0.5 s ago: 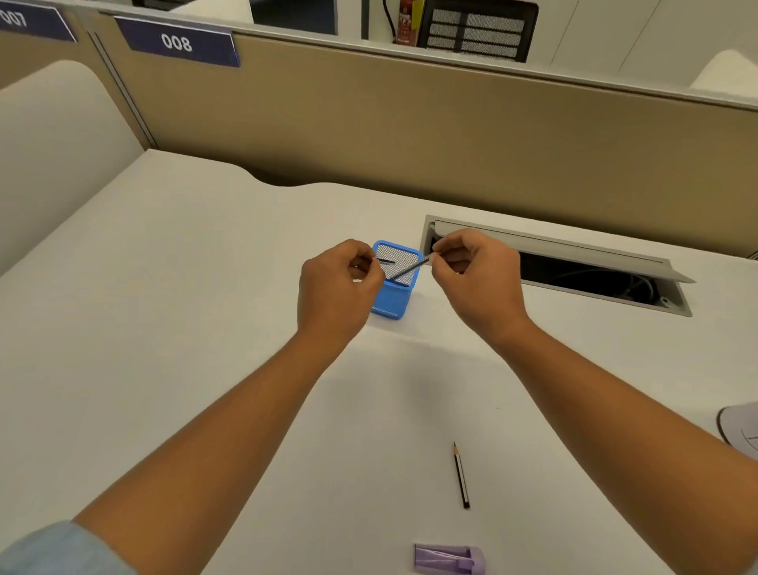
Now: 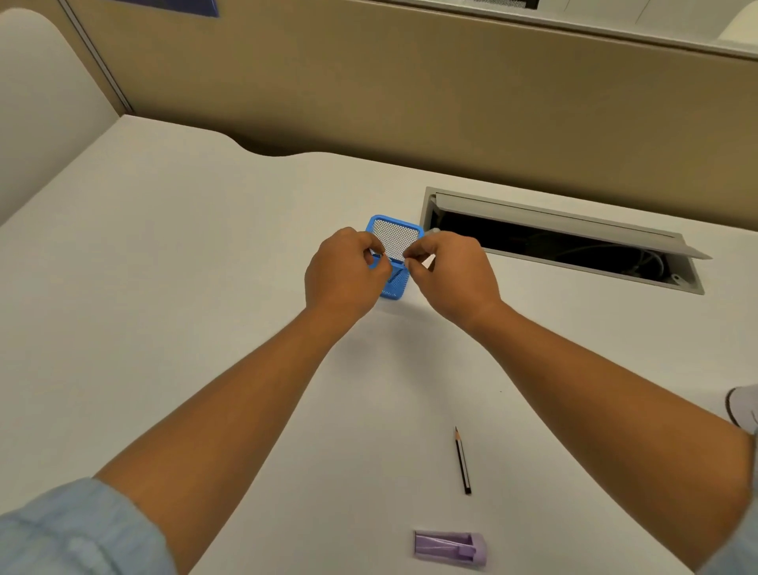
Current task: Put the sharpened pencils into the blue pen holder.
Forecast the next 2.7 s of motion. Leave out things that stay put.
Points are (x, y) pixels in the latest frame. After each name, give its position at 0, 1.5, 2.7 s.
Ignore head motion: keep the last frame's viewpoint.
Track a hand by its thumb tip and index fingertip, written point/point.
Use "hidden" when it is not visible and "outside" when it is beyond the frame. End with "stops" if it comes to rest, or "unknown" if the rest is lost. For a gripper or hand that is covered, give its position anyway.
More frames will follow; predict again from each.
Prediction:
black and white striped pencil: (463, 461) hidden (380, 262)
left hand: (384, 250)/(377, 242) (366, 421)/(362, 379) (368, 425)/(367, 389)
right hand: (408, 255)/(406, 249) (467, 414)/(461, 402) (388, 242)/(381, 246)

